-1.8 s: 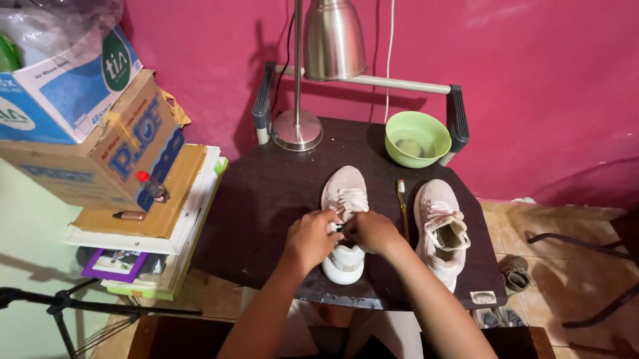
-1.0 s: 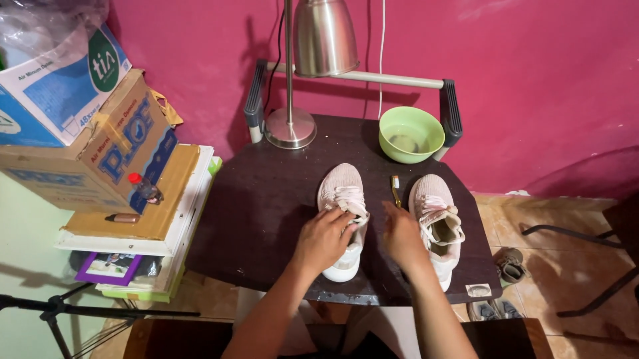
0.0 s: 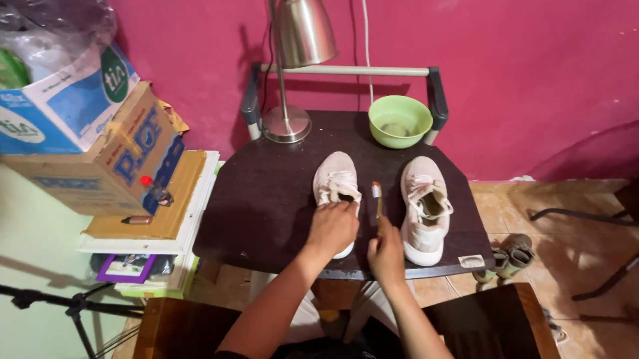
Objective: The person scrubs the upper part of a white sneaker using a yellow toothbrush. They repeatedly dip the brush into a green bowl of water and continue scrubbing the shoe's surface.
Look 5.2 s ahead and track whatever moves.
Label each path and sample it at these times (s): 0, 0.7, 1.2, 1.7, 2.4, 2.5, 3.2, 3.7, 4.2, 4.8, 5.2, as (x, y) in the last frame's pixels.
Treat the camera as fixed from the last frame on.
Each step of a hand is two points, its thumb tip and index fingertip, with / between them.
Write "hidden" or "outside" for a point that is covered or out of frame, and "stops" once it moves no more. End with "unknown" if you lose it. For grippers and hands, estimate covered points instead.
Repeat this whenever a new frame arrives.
white sneaker: (337, 197) (337, 198) (345, 192) (311, 206) (302, 204) (300, 202) (306, 210) (310, 204) (314, 207) (313, 207) (313, 213)
yellow toothbrush: (379, 206) (375, 215) (391, 190) (405, 127) (421, 117) (426, 112) (416, 121) (414, 124) (420, 121) (410, 130) (410, 134)
left hand: (355, 216)/(356, 206) (358, 225)/(346, 210) (350, 235)/(321, 200) (282, 239)/(267, 208) (263, 228)/(260, 199) (263, 224)/(262, 193) (299, 197)/(288, 171) (297, 183)/(296, 149) (313, 190)/(306, 158) (305, 189)/(306, 159) (298, 200)/(308, 168)
right hand: (377, 240)/(380, 216) (375, 253)/(374, 236) (414, 233)/(413, 215) (429, 133)/(419, 126) (441, 140)/(436, 129) (444, 135)/(443, 124) (436, 152)/(431, 131) (435, 151)/(428, 132) (438, 148)/(436, 129) (429, 156)/(422, 135) (430, 153)/(423, 136)

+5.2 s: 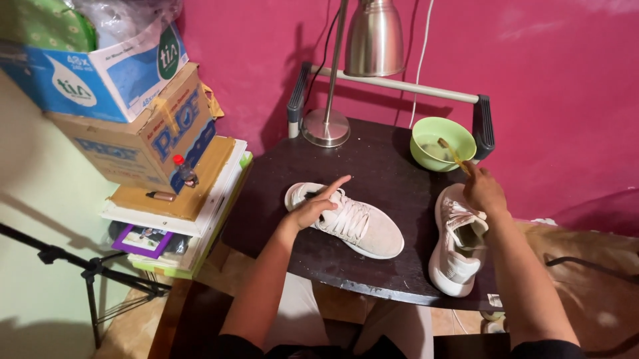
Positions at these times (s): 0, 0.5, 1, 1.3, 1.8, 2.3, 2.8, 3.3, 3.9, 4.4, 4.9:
yellow toothbrush: (455, 159) (457, 156) (456, 157) (459, 154) (455, 152) (462, 152) (459, 148) (363, 239) (366, 235) (359, 233) (360, 240)
left hand: (334, 207)/(349, 176) (327, 221)/(350, 182) (340, 206)/(356, 186) (345, 204)/(356, 186) (336, 204)/(353, 187) (333, 225)/(350, 198) (342, 207)/(353, 194) (344, 197)/(361, 195) stops
right hand: (469, 181)/(464, 162) (470, 178)/(463, 162) (469, 179)/(463, 164) (473, 180)/(468, 162) (469, 177)/(464, 159) (473, 178)/(468, 161) (476, 164)/(469, 159) (389, 263)/(376, 248) (389, 259)/(379, 251) (386, 262)/(376, 252) (382, 265)/(369, 255)

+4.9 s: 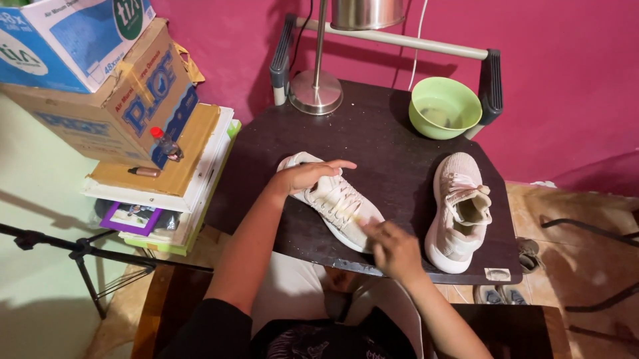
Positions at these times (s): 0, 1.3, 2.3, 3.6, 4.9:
yellow toothbrush: (352, 216) (362, 205) (363, 198) (359, 199) (361, 207)
left hand: (335, 172)/(355, 164) (326, 177)/(354, 162) (319, 178)/(347, 155) (321, 177)/(346, 150) (324, 174)/(346, 149)
right hand: (375, 242)/(361, 232) (384, 229)/(380, 236) (388, 226)/(375, 219) (383, 225)/(369, 218) (387, 231)/(377, 231)

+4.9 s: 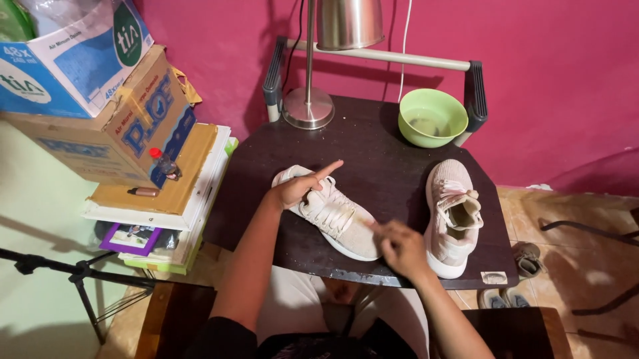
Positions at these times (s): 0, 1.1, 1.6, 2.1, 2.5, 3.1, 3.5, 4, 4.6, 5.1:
yellow toothbrush: (354, 217) (440, 127) (448, 124) (449, 119) (462, 116) (456, 114) (454, 137) (370, 203) (407, 205) (339, 226)
white sneaker: (453, 217) (453, 217) (453, 217) (453, 217) (453, 217) (453, 217) (453, 217) (453, 217) (462, 206) (461, 207)
left hand: (318, 187)/(338, 162) (319, 183)/(339, 157) (321, 186)/(341, 159) (321, 186)/(341, 159) (320, 183)/(340, 157) (321, 188)/(342, 161) (319, 189)/(342, 165) (319, 193)/(344, 165) (310, 199)/(324, 169) (309, 195)/(317, 164)
right hand: (381, 240)/(371, 241) (451, 134)/(449, 127) (460, 137)/(454, 126) (462, 135)/(453, 122) (475, 131)/(467, 120) (468, 139)/(461, 122) (485, 170)/(471, 150) (393, 230)/(391, 224) (424, 228)/(416, 217) (352, 275)/(351, 250)

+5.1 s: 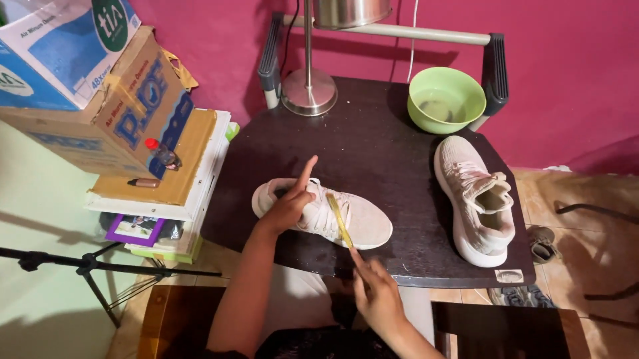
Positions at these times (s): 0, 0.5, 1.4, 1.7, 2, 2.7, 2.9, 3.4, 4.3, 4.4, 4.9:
yellow toothbrush: (341, 223) (338, 234) (338, 216) (325, 261) (368, 236) (384, 208) (370, 213) (382, 202) (368, 214) (377, 197) (385, 189)
right hand: (356, 275)/(355, 249) (350, 289)/(350, 262) (347, 271)/(348, 246) (351, 301)/(345, 285) (387, 257)/(390, 253) (403, 209)/(396, 208) (397, 205)/(390, 205) (409, 191)/(404, 192) (388, 192)/(383, 194) (402, 179)/(396, 181) (408, 171)/(403, 174)

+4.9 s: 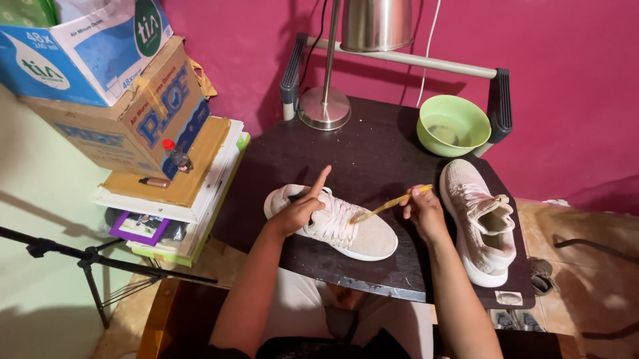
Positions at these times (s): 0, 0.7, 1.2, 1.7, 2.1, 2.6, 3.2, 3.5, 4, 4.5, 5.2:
yellow toothbrush: (391, 203) (387, 206) (376, 214) (382, 207) (386, 200) (366, 220) (361, 215) (380, 203) (381, 210) (383, 216) (395, 196)
left hand: (320, 208)/(330, 168) (326, 205)/(333, 164) (326, 203)/(332, 162) (326, 212)/(334, 170) (323, 214)/(331, 178) (322, 215)/(331, 185) (322, 217)/(331, 193) (319, 219)/(330, 198) (317, 216)/(331, 195) stops
right hand: (414, 187)/(409, 190) (406, 191)/(402, 193) (397, 196)/(392, 198) (406, 191)/(401, 193) (413, 189)/(408, 188) (384, 203)/(381, 203) (382, 201)/(378, 202) (404, 191)/(399, 194) (401, 193)/(396, 198) (402, 199)/(400, 200) (418, 190)/(416, 192)

